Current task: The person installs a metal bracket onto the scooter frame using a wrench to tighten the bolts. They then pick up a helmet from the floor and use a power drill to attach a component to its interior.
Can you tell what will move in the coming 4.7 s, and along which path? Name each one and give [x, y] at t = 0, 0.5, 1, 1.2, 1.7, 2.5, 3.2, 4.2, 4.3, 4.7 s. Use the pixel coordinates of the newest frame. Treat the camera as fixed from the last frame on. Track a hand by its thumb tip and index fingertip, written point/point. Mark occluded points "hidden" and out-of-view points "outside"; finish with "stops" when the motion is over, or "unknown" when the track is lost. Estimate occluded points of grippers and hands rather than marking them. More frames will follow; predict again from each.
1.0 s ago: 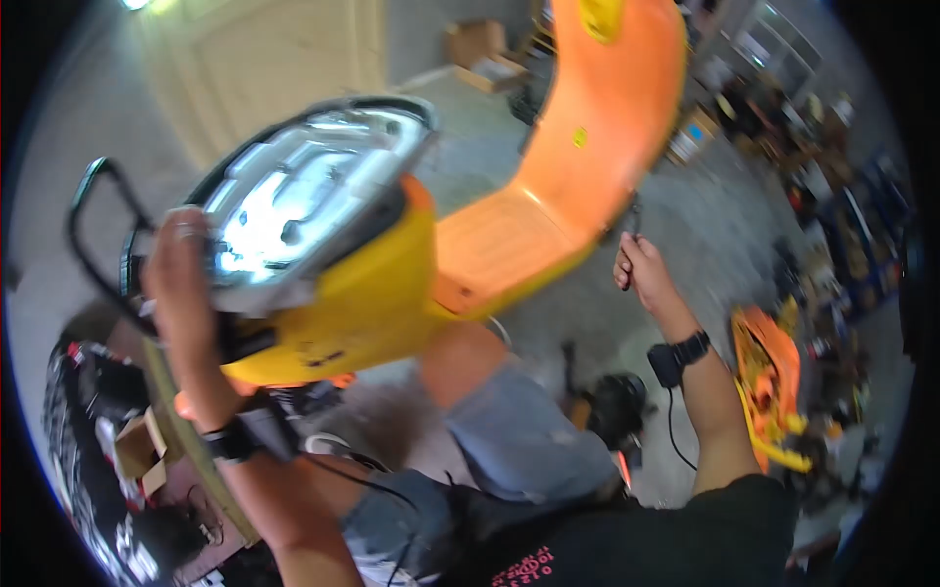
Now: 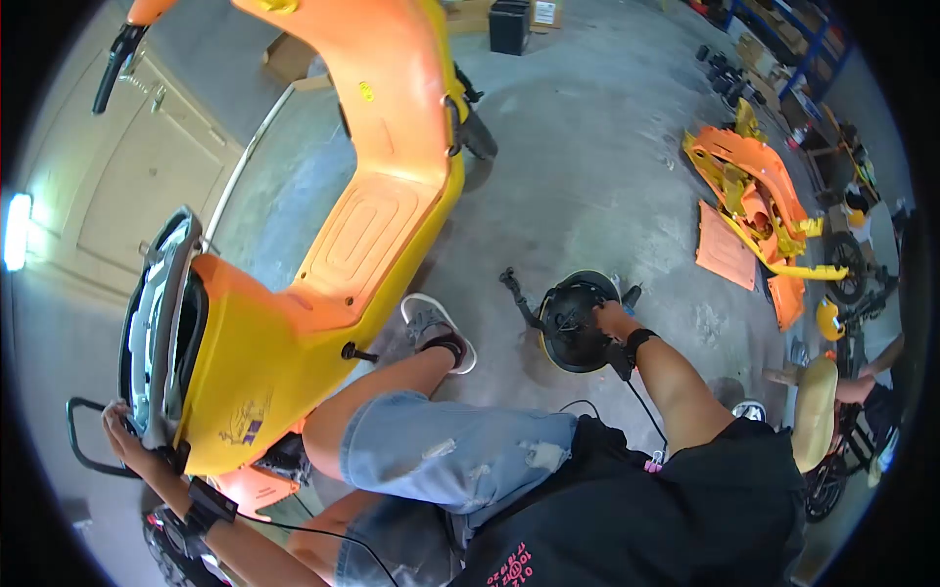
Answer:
left hand: [109, 414]/[120, 408] [109, 414]/[119, 408] [108, 416]/[121, 414] [114, 423]/[114, 409] [124, 430]/[105, 416] stops
right hand: [591, 310]/[594, 322] [588, 306]/[586, 316] [597, 323]/[594, 336] [597, 333]/[598, 343] [585, 325]/[588, 325] [584, 322]/[589, 326] [591, 338]/[593, 344] [581, 338]/[581, 341] [585, 338]/[583, 339] [591, 335]/[589, 336]

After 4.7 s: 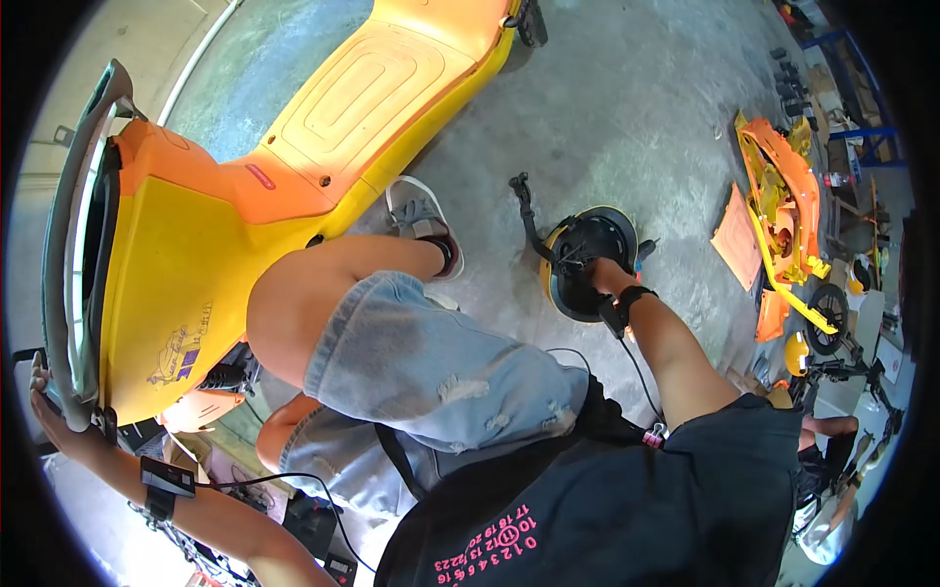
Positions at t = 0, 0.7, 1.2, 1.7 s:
right hand: [592, 275]/[588, 275] [586, 280]/[583, 280] [585, 275]/[581, 278] [592, 254]/[587, 261]

